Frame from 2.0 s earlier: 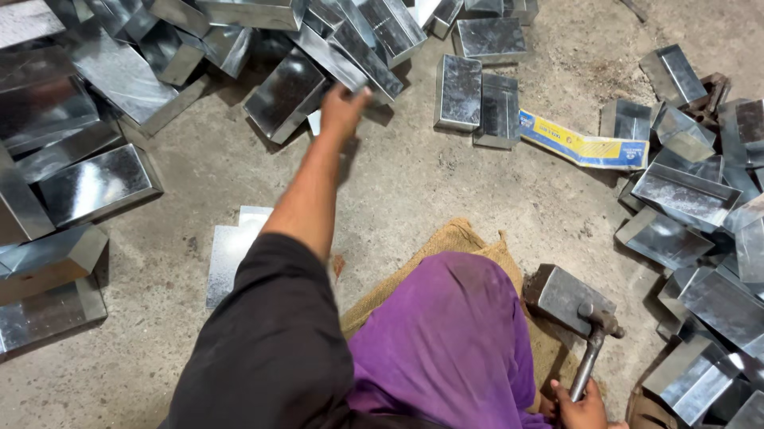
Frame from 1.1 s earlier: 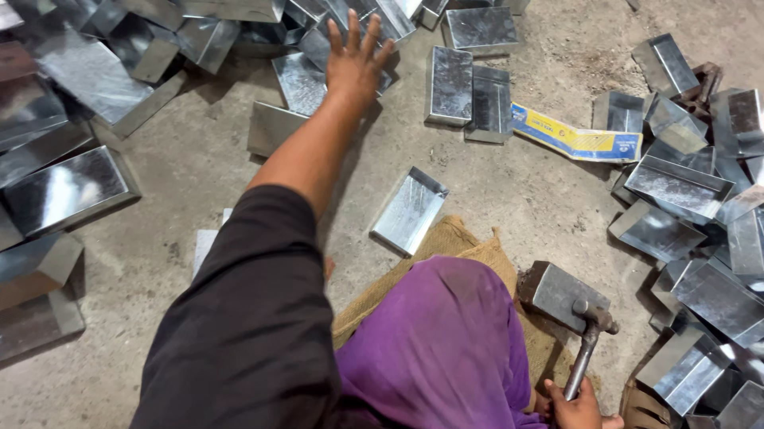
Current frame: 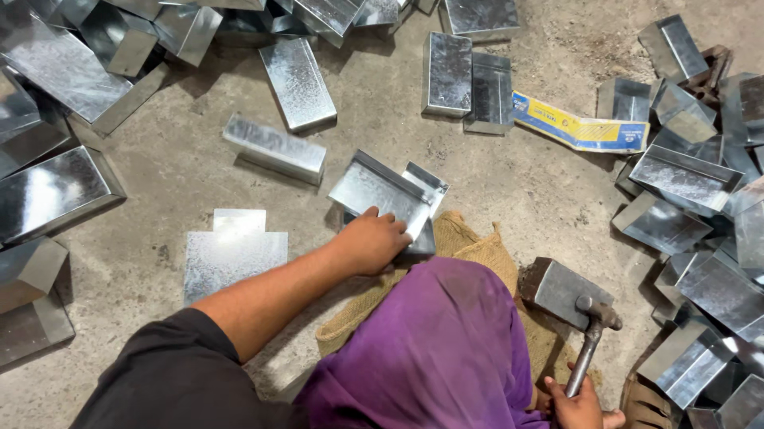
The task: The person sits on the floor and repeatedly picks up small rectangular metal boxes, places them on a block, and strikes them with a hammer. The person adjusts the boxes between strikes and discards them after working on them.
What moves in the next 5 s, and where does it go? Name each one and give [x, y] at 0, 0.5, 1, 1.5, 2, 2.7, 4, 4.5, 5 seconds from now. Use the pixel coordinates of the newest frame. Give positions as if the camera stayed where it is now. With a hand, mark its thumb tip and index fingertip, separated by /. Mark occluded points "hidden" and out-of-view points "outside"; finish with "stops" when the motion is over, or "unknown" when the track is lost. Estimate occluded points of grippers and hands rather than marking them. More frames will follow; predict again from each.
ball-peen hammer: [592, 336] [594, 336] [591, 342] [584, 342] [576, 338] [572, 352] [698, 428] [634, 381] [648, 385]
long rectangular metal box: [275, 149] [263, 213] stops
deep shiny metal box: [376, 194] [344, 227] stops
rectangular metal tray: [406, 240] [377, 266] stops
deep galvanized metal box: hidden hidden [326, 18] [330, 30] [421, 189] [385, 169] stops
rectangular sheet-metal box: hidden hidden [289, 66] [278, 104] [331, 187] [572, 294] [565, 305] [540, 292] [560, 302]
left hand: [392, 270]/[399, 246] [309, 4]/[282, 4] [352, 37]/[335, 20] [342, 85]/[342, 83] [396, 214]/[394, 202] [571, 301]/[553, 280] [549, 328]/[565, 260] [563, 308]/[534, 245] [554, 309]/[559, 258]
right hand: [543, 373]/[568, 357] [548, 373]/[571, 359] [544, 378]/[562, 363] [540, 375]/[556, 364] [536, 371]/[554, 362] [541, 378]/[543, 371] outside outside outside/[601, 418]

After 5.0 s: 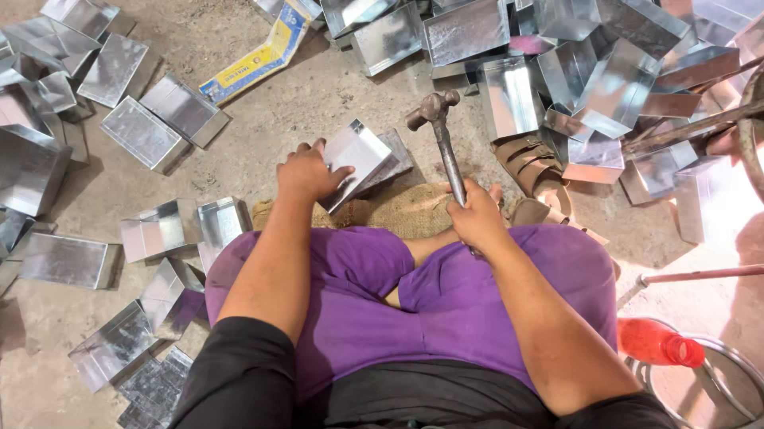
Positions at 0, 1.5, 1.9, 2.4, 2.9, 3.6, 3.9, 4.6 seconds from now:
ball-peen hammer: [444, 141] [436, 120] [635, 160] [374, 96] [461, 128] [456, 125] [447, 136] [527, 116]
rectangular sheet-metal box: [353, 162] [365, 145] [381, 146] [384, 140] [348, 145] [333, 156] [338, 162] [329, 161]
left hand: [351, 172]/[320, 141] [338, 150]/[339, 123] [354, 158]/[342, 131] [359, 157]/[350, 136] [333, 151]/[339, 126] [358, 150]/[324, 122] [324, 194]/[319, 134] [334, 144]/[339, 141]
right hand: [453, 205]/[451, 191] [465, 198]/[468, 183] [556, 146]/[575, 149] [416, 181]/[420, 167] [462, 207]/[463, 199] [460, 206]/[460, 194] [455, 209]/[454, 197] [480, 198]/[485, 189]

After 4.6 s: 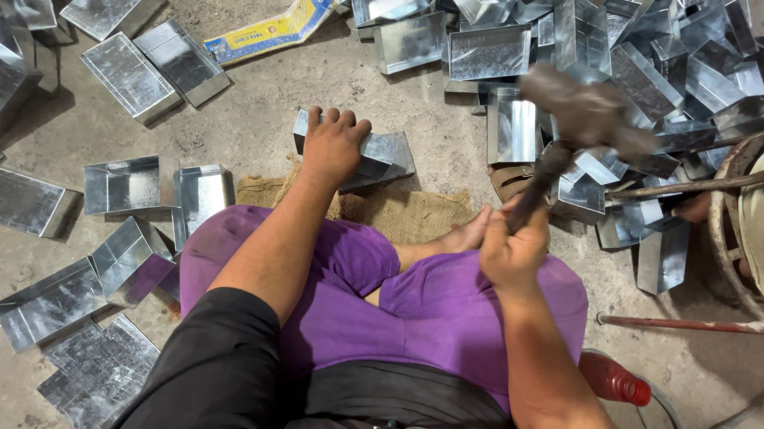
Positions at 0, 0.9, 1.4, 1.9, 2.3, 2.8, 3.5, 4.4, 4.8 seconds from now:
ball-peen hammer: [559, 149] [468, 153] [450, 164] [668, 239] [438, 171] [459, 171] [396, 117] [456, 163] [416, 186]
rectangular sheet-metal box: [349, 149] [359, 157] [361, 153] [350, 167] [353, 160] [367, 157] [395, 146] [381, 146] [364, 136]
left hand: [358, 134]/[362, 132] [376, 156]/[360, 120] [377, 180]/[358, 115] [356, 161]/[321, 131] [364, 178]/[335, 116] [350, 139]/[347, 128] [364, 158]/[359, 128] [354, 145]/[344, 127] [342, 139]/[331, 130]
right hand: [497, 215]/[504, 207] [467, 229]/[469, 217] [461, 230]/[464, 222] [529, 226]/[539, 221] [444, 232]/[440, 222] [460, 234]/[456, 218] [431, 188]/[439, 153] [456, 220]/[465, 205] [425, 222]/[428, 214]

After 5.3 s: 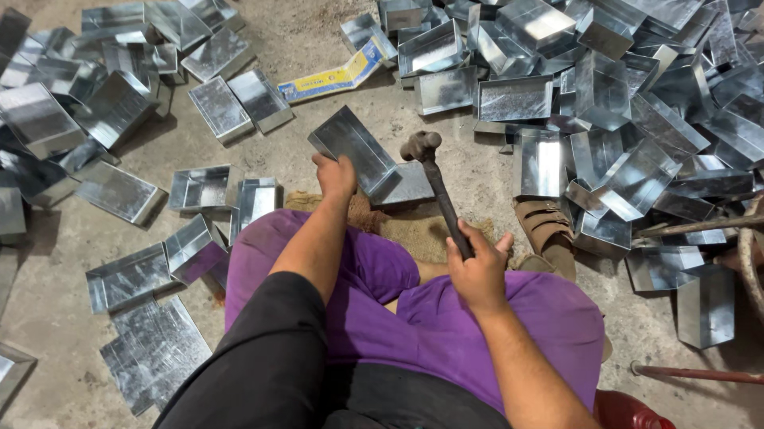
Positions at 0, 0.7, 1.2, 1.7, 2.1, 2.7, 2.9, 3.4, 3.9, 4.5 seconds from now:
ball-peen hammer: [434, 179] [401, 195] [440, 206] [425, 196] [417, 194] [442, 192] [440, 201] [472, 191] [498, 165] [443, 193]
deep shiny metal box: [196, 248] [196, 248] [196, 248] [196, 248] [196, 248] [196, 241] [217, 231] [387, 170] stops
rectangular sheet-metal box: [353, 150] [362, 155] [367, 159] [580, 37] [649, 172] stops
left hand: [340, 155]/[324, 154] [345, 157]/[331, 153] [349, 160]/[336, 156] [507, 84]/[521, 119] [358, 214]/[344, 179] [230, 261]/[209, 249] [229, 235]/[206, 229] [354, 183]/[357, 173] [383, 207]/[380, 142] [375, 203]/[379, 142]
right hand: [449, 241]/[458, 224] [427, 236]/[431, 217] [441, 240]/[446, 232] [424, 231]/[433, 222] [416, 237]/[430, 221] [443, 232]/[448, 232] [441, 235]/[441, 234] [463, 227]/[465, 224] [472, 219]/[483, 204] [458, 244]/[469, 224]

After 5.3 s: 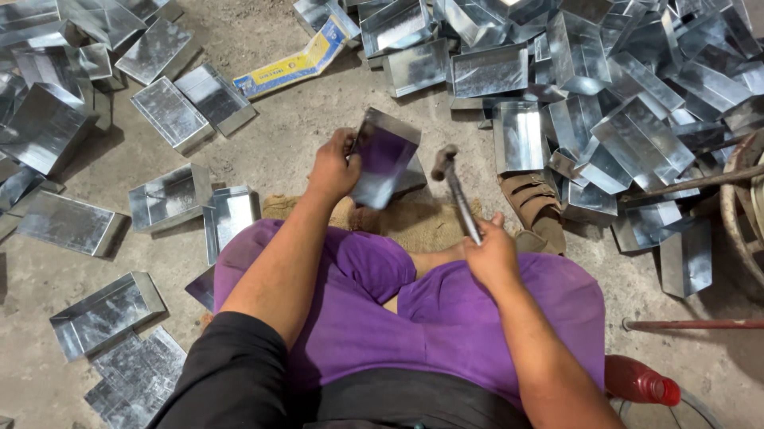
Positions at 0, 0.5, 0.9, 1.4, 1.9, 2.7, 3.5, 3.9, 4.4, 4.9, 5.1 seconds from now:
ball-peen hammer: [457, 191] [639, 162] [398, 125] [673, 138] [456, 161] [462, 159] [435, 175] [712, 210] [440, 154] [441, 182] [447, 183]
deep shiny metal box: [382, 157] [375, 163] [368, 165] [347, 165] [354, 160] [367, 163] [364, 148] [343, 190] [348, 177] [364, 165] [368, 165]
left hand: [356, 152]/[359, 135] [365, 167]/[362, 145] [361, 166]/[360, 144] [369, 156]/[374, 151] [367, 156]/[374, 149] [386, 198]/[363, 115] [385, 185]/[356, 119] [361, 173]/[327, 146] [362, 167]/[326, 143] [359, 163]/[340, 132] [349, 153]/[345, 152]
right hand: [467, 237]/[469, 218] [565, 217]/[575, 175] [425, 189]/[427, 177] [573, 213]/[571, 187] [461, 212]/[460, 209] [464, 220]/[467, 207] [451, 239]/[452, 227] [614, 249]/[623, 222] [444, 218]/[445, 220] [445, 224]/[445, 228] [449, 226]/[450, 231]

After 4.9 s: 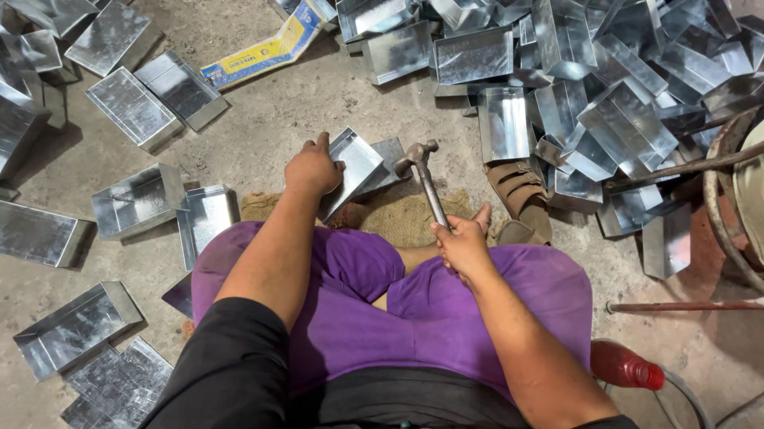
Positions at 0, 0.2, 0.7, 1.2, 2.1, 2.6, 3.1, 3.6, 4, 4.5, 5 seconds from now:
ball-peen hammer: [427, 182] [433, 183] [467, 130] [373, 142] [456, 153] [449, 185] [419, 162] [384, 181] [381, 199] [379, 201] [407, 196]
deep shiny metal box: [347, 170] [352, 170] [378, 163] [386, 155] [378, 161] [368, 190] [348, 149] [344, 147] [343, 149] [342, 145] [345, 160]
left hand: [343, 166]/[321, 135] [332, 157]/[328, 155] [353, 171]/[343, 143] [362, 169]/[353, 142] [355, 168]/[345, 144] [347, 174]/[355, 165] [319, 161]/[319, 155] [318, 157]/[317, 152] [314, 154]/[315, 150] [312, 161]/[314, 153] [324, 181]/[318, 172]
right hand: [433, 224]/[433, 228] [437, 226]/[439, 231] [471, 215]/[474, 206] [407, 202]/[412, 176] [458, 218]/[453, 214] [450, 216]/[452, 223] [434, 239]/[438, 223] [416, 246]/[415, 232] [414, 249]/[416, 228] [410, 252]/[412, 233] [426, 246]/[426, 234]

